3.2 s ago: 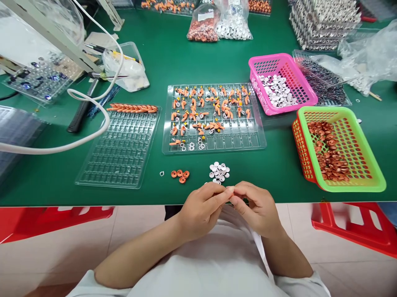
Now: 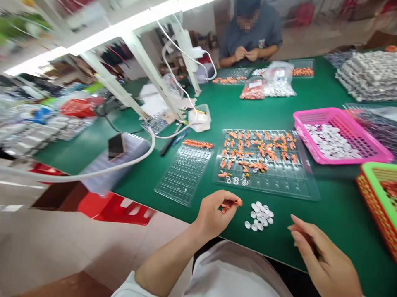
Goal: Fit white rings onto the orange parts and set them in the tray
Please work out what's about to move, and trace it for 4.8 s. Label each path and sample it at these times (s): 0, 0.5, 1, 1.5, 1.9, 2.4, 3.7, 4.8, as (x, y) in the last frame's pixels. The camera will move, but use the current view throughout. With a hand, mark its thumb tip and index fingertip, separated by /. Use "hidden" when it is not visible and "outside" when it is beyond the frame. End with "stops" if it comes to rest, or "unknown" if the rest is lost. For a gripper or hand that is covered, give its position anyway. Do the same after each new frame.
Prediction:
assembled orange part: (233, 203) (185, 150) (197, 150) (208, 151) stops
orange part with yellow tab: (224, 175) (224, 175) (224, 175) (224, 175) (221, 174) (279, 233) (283, 239) (279, 264)
left hand: (234, 202)/(238, 203) (189, 153)/(190, 151) (209, 151)/(205, 154) (212, 156)/(212, 156) (225, 176)/(223, 177) (272, 240)/(280, 239) (271, 233)/(274, 233) (286, 269)/(275, 263)

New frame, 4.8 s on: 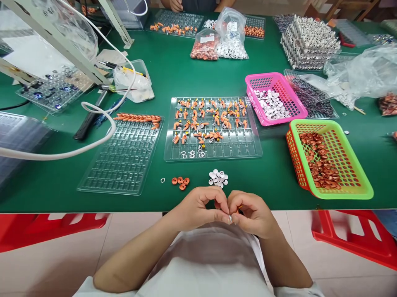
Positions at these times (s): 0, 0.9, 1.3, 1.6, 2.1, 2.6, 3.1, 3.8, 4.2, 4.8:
orange part with yellow tab: (231, 218) (229, 216) (226, 220) (224, 224) (224, 226) (224, 223) stops
left hand: (235, 221)/(227, 219) (226, 213)/(222, 219) (224, 214)/(222, 221) (224, 219)/(221, 224) (225, 222)/(220, 224) (224, 219)/(221, 222) stops
right hand: (230, 216)/(233, 218) (230, 217)/(234, 220) (227, 220)/(230, 223) (225, 224)/(230, 226) (225, 225)/(229, 227) (226, 222)/(225, 222) (227, 222)/(226, 225) (227, 221)/(226, 223) stops

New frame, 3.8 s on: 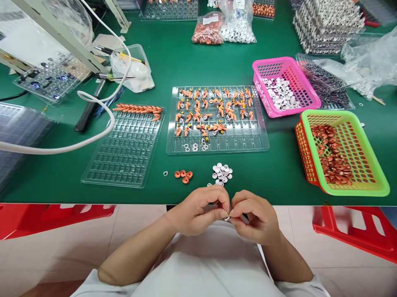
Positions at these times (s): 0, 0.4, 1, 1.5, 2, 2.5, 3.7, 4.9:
orange part with yellow tab: (228, 218) (228, 217) (228, 216) (227, 209) (224, 202) (224, 210) (250, 186) (251, 188)
left hand: (229, 212)/(227, 219) (228, 212)/(226, 218) (228, 211)/(225, 217) (223, 205)/(223, 211) (219, 199)/(219, 203) (224, 205)/(222, 211) (181, 167)/(181, 172) (208, 185)/(212, 185)
right hand: (232, 216)/(231, 218) (232, 217)/(232, 218) (231, 215)/(232, 217) (229, 209)/(232, 212) (228, 203)/(227, 208) (229, 209)/(228, 211) (248, 187)/(249, 190) (249, 188)/(251, 191)

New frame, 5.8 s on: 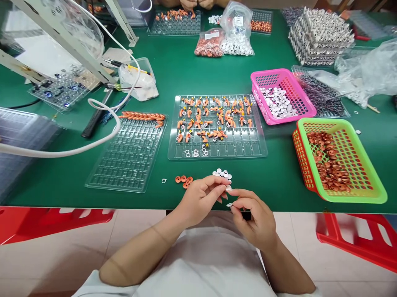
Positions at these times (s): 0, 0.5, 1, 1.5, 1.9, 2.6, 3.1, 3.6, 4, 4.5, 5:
orange part with yellow tab: (232, 205) (236, 196) (233, 196) (231, 198) (230, 202) (233, 194) (233, 198) (234, 195) (236, 196) (244, 196) (239, 195)
white round disc: (228, 188) (229, 195) (229, 195) (228, 197) (228, 196) (228, 195) (228, 197) (229, 194) (232, 197) (241, 195) (237, 195)
left hand: (226, 186)/(231, 186) (228, 197)/(230, 194) (229, 196)/(231, 196) (227, 198)/(232, 199) (226, 203)/(232, 204) (232, 195)/(229, 193) (227, 197)/(228, 198) (227, 197)/(231, 191) (219, 199)/(225, 183) (163, 180)/(166, 177) (176, 178)/(181, 178)
right hand: (235, 206)/(233, 208) (238, 197)/(238, 202) (234, 195)/(234, 201) (231, 196)/(234, 200) (229, 199)/(233, 201) (232, 198)/(233, 189) (232, 202)/(231, 194) (233, 198)/(230, 195) (237, 198)/(231, 197) (243, 196)/(240, 200) (239, 198)/(235, 198)

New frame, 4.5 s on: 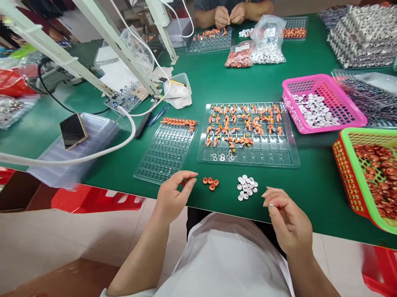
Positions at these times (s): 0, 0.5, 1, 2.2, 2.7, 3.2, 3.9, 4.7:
orange part with yellow tab: (274, 206) (268, 205) (267, 217) (266, 219) (262, 215) (268, 205) (262, 203) (260, 202)
white round disc: (271, 205) (266, 204) (265, 216) (264, 218) (261, 214) (267, 205) hidden hidden
orange round cap: (205, 181) (205, 180) (220, 183) (261, 198) (254, 203) stops
left hand: (194, 179)/(196, 177) (205, 179)/(208, 180) (218, 185)/(219, 183) (262, 200)/(264, 195) (257, 206)/(265, 202) (258, 206)/(261, 201) (258, 205)/(264, 201) (258, 202)/(264, 201)
right hand: (272, 207)/(270, 210) (267, 208)/(263, 207) (271, 215)/(265, 215) (268, 221)/(263, 218) (266, 218)/(262, 218) (270, 206)/(267, 208) (264, 202)/(263, 207) (262, 199)/(262, 204)

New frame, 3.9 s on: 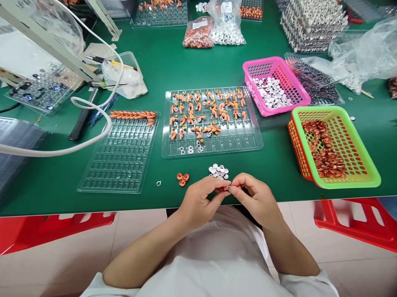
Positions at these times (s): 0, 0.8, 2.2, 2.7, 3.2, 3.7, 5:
right hand: (232, 187)/(232, 192) (230, 184)/(231, 189) (229, 191)/(227, 185) (231, 191)/(225, 185) (230, 194)/(228, 192) (231, 194)/(226, 189) (234, 190)/(230, 191)

